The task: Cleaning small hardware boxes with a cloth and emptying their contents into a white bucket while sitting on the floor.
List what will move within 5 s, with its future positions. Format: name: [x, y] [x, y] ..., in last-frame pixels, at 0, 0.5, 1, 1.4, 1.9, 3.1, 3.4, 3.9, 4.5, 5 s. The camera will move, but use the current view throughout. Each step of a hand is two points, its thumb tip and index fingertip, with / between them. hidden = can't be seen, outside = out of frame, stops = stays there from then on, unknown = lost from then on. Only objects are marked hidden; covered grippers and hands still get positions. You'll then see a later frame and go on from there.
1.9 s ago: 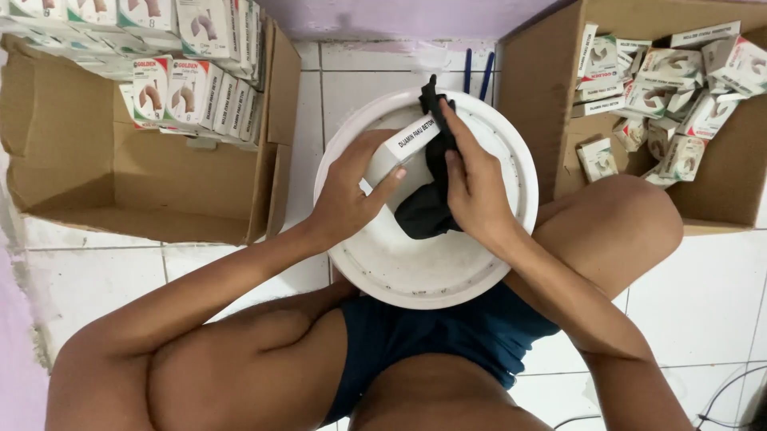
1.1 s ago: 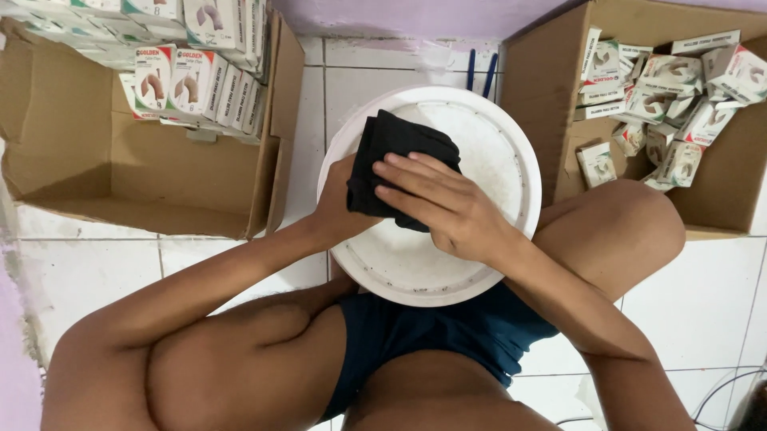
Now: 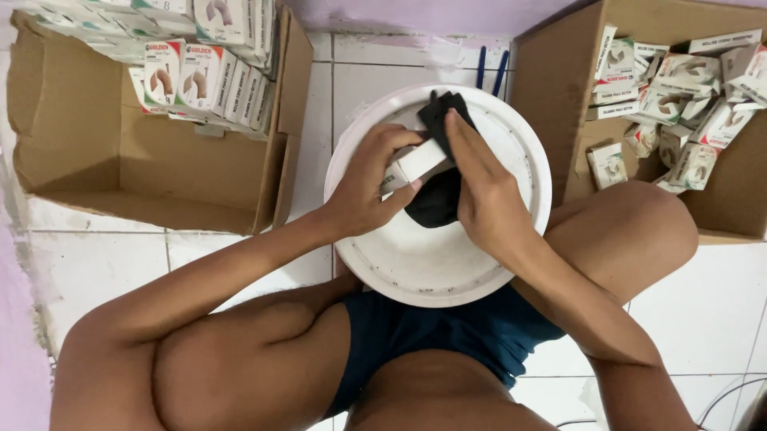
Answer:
small white Golden cable clip box: [413, 166] [399, 170] [407, 164] [404, 164] [399, 164] [416, 150] [405, 155] [401, 164] [450, 163] [435, 166]
black cloth: [443, 162] [436, 157] [437, 160] [436, 157] [438, 154] [446, 183] [445, 173] [449, 168] [479, 255] [479, 255]
left hand: [421, 180]/[423, 138] [419, 169]/[413, 143] [424, 165]/[416, 144] [421, 164]/[412, 147] [397, 149]/[401, 103] [416, 204]/[412, 107] [418, 206]/[405, 103] [417, 207]/[407, 108] [441, 198]/[430, 122] [413, 173]/[430, 138]
right hand: [467, 161]/[449, 117] [444, 178]/[428, 138] [449, 167]/[439, 118] [445, 174]/[434, 122] [430, 178]/[411, 143] [382, 274]/[401, 183] [372, 244]/[409, 154] [380, 242]/[412, 150] [473, 208]/[478, 121] [453, 195]/[448, 141]

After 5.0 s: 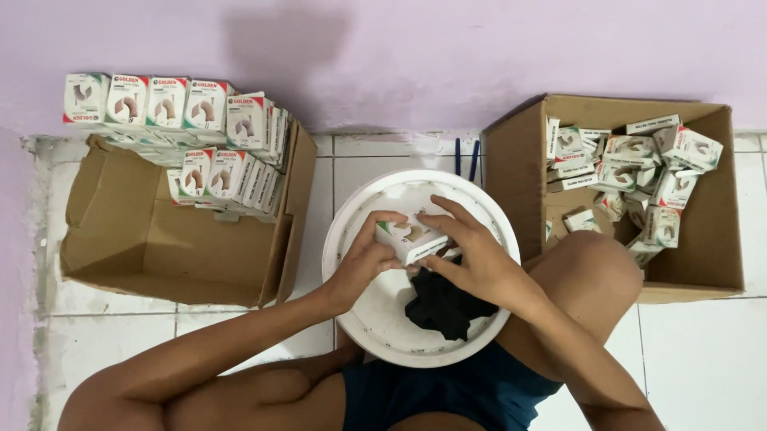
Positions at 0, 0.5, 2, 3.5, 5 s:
small white Golden cable clip box: [411, 238] [378, 234] [385, 259] [384, 268] hidden
left hand: [393, 245]/[407, 217] [344, 214]/[372, 215] [372, 236]/[386, 237] [373, 246]/[393, 244] [425, 237]/[427, 212]
right hand: [427, 261]/[419, 217] [411, 251]/[423, 224] [435, 274]/[450, 276] [418, 267]/[411, 274] [470, 223]/[467, 205]

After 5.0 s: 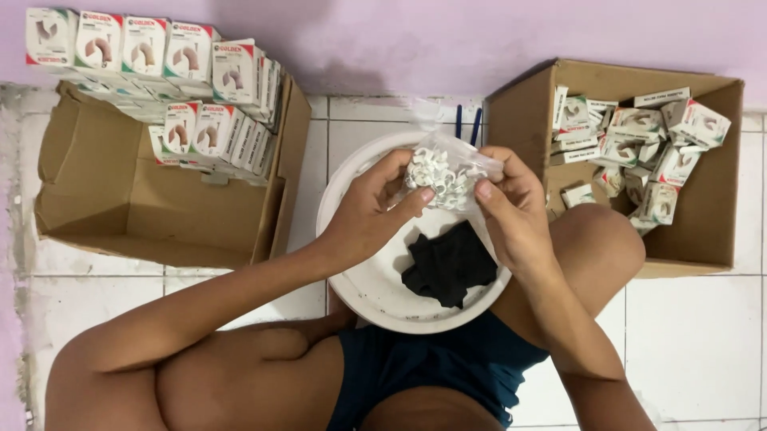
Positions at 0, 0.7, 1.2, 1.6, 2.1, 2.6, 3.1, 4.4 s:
black cloth: [448, 263] [448, 263] [448, 263] [448, 263] [448, 263] [513, 245] [458, 266] [443, 267]
clear bag of white cable clips: [443, 174] [446, 194] [438, 223] [429, 228] [419, 226] [437, 267] [439, 237] [436, 244]
left hand: [431, 191]/[433, 165] [425, 189]/[419, 169] [427, 209]/[427, 176] [410, 199]/[417, 199] [394, 198]/[403, 214] [426, 248]/[426, 252] [432, 263]/[449, 246] [415, 264]/[435, 209]
right hand: [479, 178]/[476, 160] [477, 195]/[486, 200] [458, 203]/[452, 201] [460, 220]/[456, 218] [479, 212]/[469, 206] [509, 241]/[535, 241] [442, 288]/[440, 255] [438, 284]/[433, 260]

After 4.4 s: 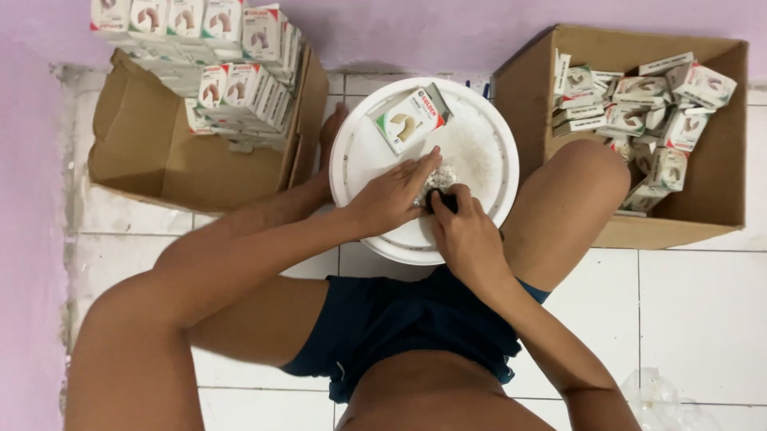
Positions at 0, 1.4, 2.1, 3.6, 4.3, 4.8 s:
clear bag of white cable clips: [437, 183] [419, 196] [442, 189] hidden [449, 196] [448, 198]
left hand: [419, 208]/[436, 150] [411, 214]/[410, 155] [418, 215]/[411, 154] [411, 219]/[418, 161] [403, 226]/[417, 161] [420, 231]/[416, 169]
right hand: [439, 217]/[434, 195] [429, 205]/[428, 186] [435, 226]/[432, 201] [428, 214]/[425, 191] [426, 232]/[421, 220] [440, 232]/[425, 221]

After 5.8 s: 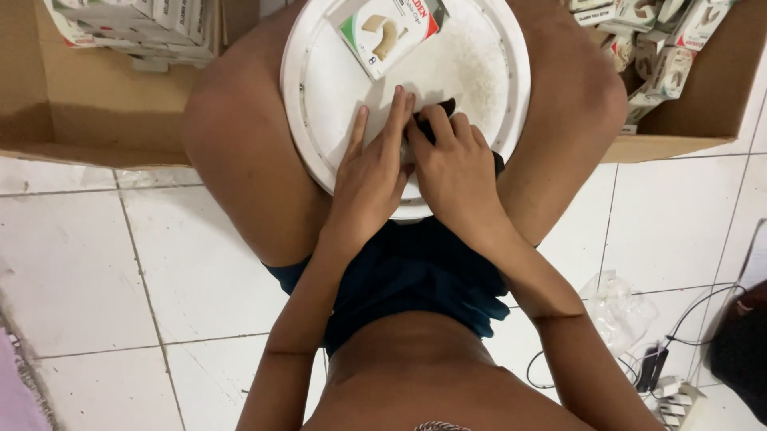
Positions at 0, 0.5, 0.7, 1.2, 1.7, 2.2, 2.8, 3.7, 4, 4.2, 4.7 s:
black cloth: [437, 122] [447, 137] [443, 121] [450, 148] [446, 123] [454, 145] [457, 119] [446, 111] [460, 110] [454, 107] [440, 134]
left hand: [401, 166]/[401, 86] [397, 161]/[404, 89] [399, 161]/[410, 89] [395, 159]/[421, 94] [399, 161]/[420, 102] [399, 162]/[421, 96] [411, 154]/[430, 100] [411, 155]/[400, 80] [423, 160]/[403, 90] [419, 165]/[386, 81] [426, 159]/[399, 74]
right hand: [427, 145]/[411, 124] [432, 162]/[419, 138] [426, 146]/[415, 124] [431, 167]/[419, 149] [431, 141]/[422, 127] [432, 165]/[424, 152] [437, 139]/[430, 108] [429, 136]/[424, 127] [424, 128]/[416, 112] [434, 126]/[422, 125] [431, 158]/[422, 150]

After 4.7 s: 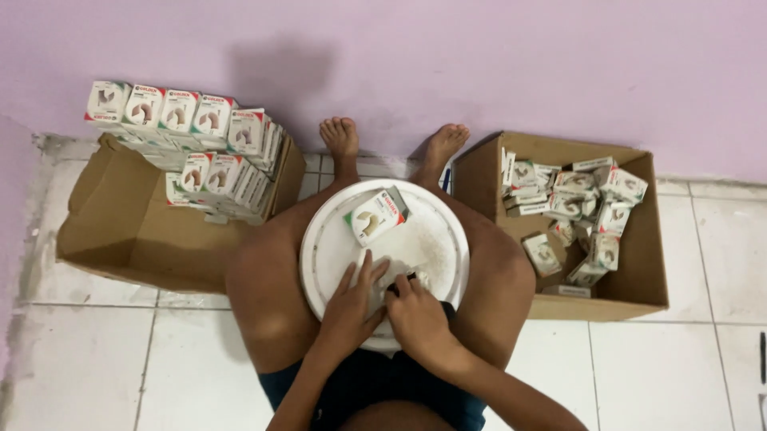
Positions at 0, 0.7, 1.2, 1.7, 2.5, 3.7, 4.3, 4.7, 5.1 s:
black cloth: [405, 287] [409, 277] [406, 290] [405, 298] [403, 292] [403, 289] [402, 283] [404, 323] [403, 312]
clear bag of white cable clips: [407, 277] hidden hidden [410, 287] [413, 291] hidden hidden [407, 299] [411, 296]
left hand: [388, 305]/[370, 251] [379, 311]/[381, 255] [374, 310]/[386, 257] [378, 312]/[382, 263] [366, 314]/[382, 268] [370, 317]/[376, 274] [369, 318]/[377, 274] [379, 313]/[381, 275] [376, 320]/[376, 272]
right hand: [398, 305]/[392, 298] [391, 289]/[387, 284] [390, 304]/[387, 292] [391, 311]/[384, 301] [390, 303]/[386, 305] [388, 299]/[384, 298] [384, 291]/[381, 289] [390, 336]/[384, 330] [388, 322]/[383, 316]

